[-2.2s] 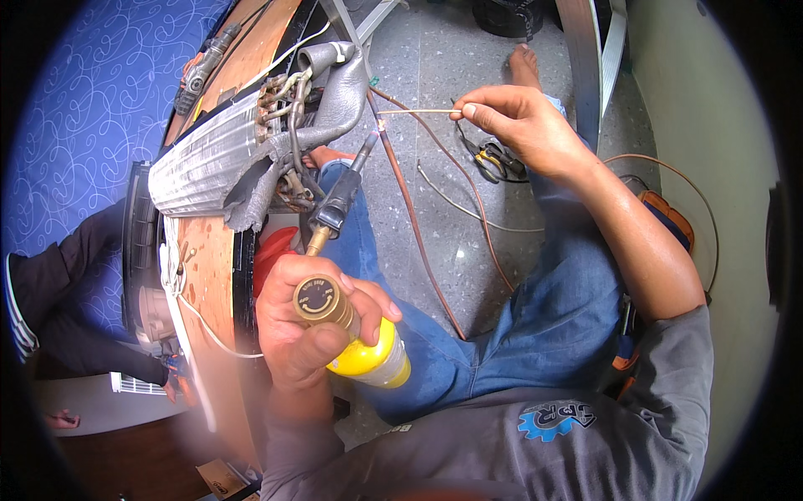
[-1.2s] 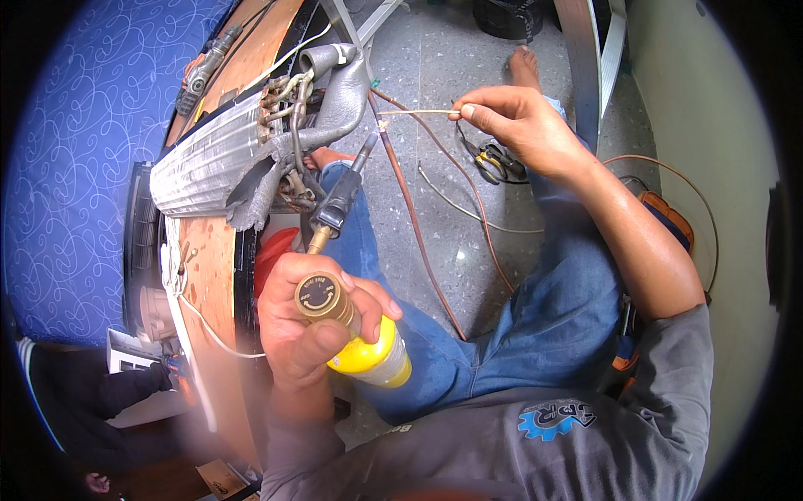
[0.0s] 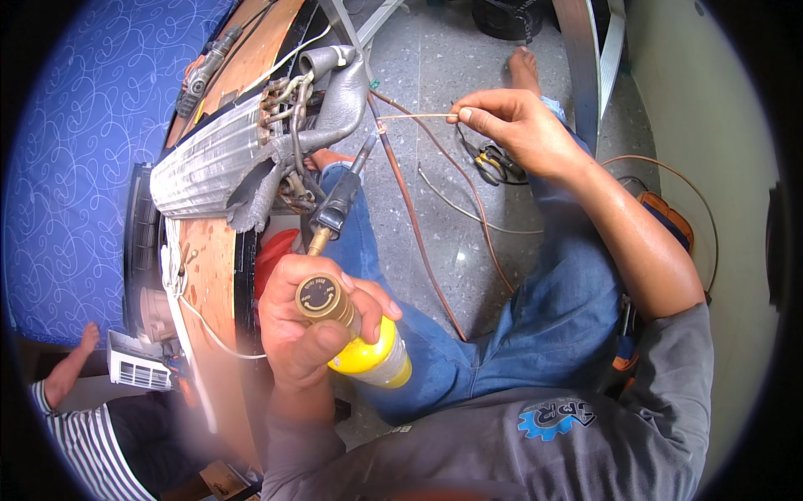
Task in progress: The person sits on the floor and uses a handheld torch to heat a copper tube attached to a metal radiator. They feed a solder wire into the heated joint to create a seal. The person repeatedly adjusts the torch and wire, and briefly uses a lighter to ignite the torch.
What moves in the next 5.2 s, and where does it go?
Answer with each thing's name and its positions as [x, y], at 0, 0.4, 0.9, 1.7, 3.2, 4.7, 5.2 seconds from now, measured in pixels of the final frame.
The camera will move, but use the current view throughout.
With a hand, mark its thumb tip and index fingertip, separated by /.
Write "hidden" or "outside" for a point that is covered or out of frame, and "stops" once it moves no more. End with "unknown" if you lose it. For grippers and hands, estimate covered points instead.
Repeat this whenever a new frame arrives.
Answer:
right hand: [462, 118]/[453, 118] [463, 119]/[454, 120] [465, 120]/[455, 122] [459, 120]/[449, 121] [457, 121]/[447, 123] [463, 138]/[454, 144] [464, 141]/[454, 142]

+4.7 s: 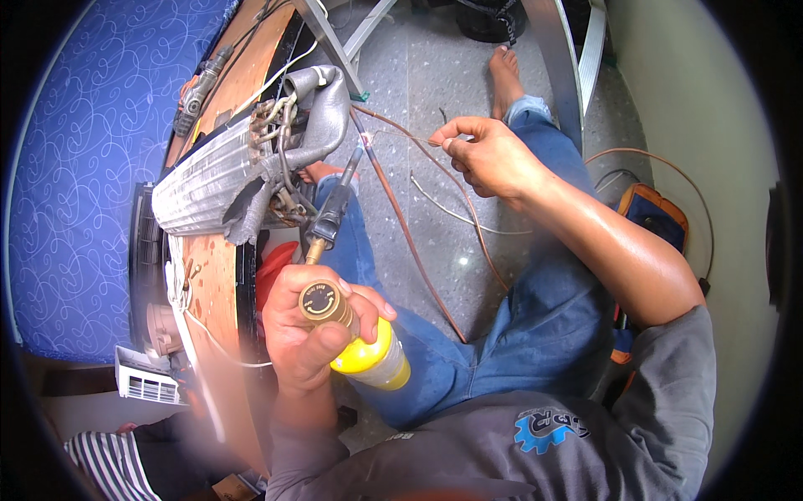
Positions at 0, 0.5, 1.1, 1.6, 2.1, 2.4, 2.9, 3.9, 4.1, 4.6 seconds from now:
thin solder wire rod: [406, 137] [407, 139] [405, 144] [405, 144] [404, 144] [399, 143] [391, 146] [392, 147] [392, 148] [405, 130]
left hand: [334, 338]/[336, 282] [332, 335]/[335, 283] [330, 336]/[334, 284] [328, 337]/[334, 283] [330, 336]/[334, 283] [327, 338]/[330, 283] [323, 340]/[328, 284] [330, 340]/[329, 285] [331, 342]/[331, 286] [353, 342]/[340, 289]
right hand: [444, 145]/[436, 151] [445, 148]/[436, 149] [438, 150]/[427, 155] [440, 154]/[428, 155] [446, 155]/[433, 156] [439, 148]/[431, 143] [437, 160]/[425, 147] [437, 160]/[423, 148] [439, 161]/[425, 150] [451, 144]/[439, 134]

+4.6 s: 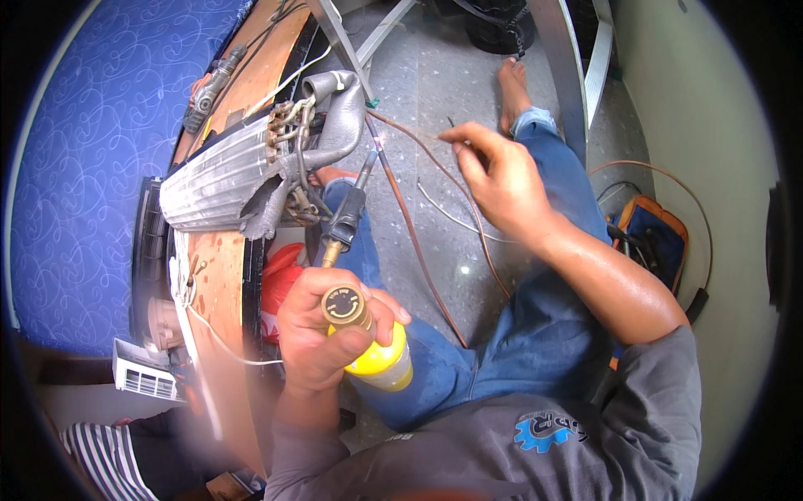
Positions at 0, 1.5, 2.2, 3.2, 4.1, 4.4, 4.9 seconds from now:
gas torch with yellow canister: [356, 317] [462, 274] [406, 319] [410, 317] [415, 316] [424, 314] [423, 312]
thin solder wire rod: [418, 137] [441, 101] [421, 137] stops
left hand: [366, 337]/[354, 286] [512, 289]/[486, 248] [447, 359]/[427, 298] [450, 358]/[431, 296] [455, 354]/[435, 295] [462, 351]/[442, 295] [462, 351]/[443, 293]
right hand: [462, 152]/[450, 142] [476, 110]/[480, 116] [459, 132]/[459, 137] stops

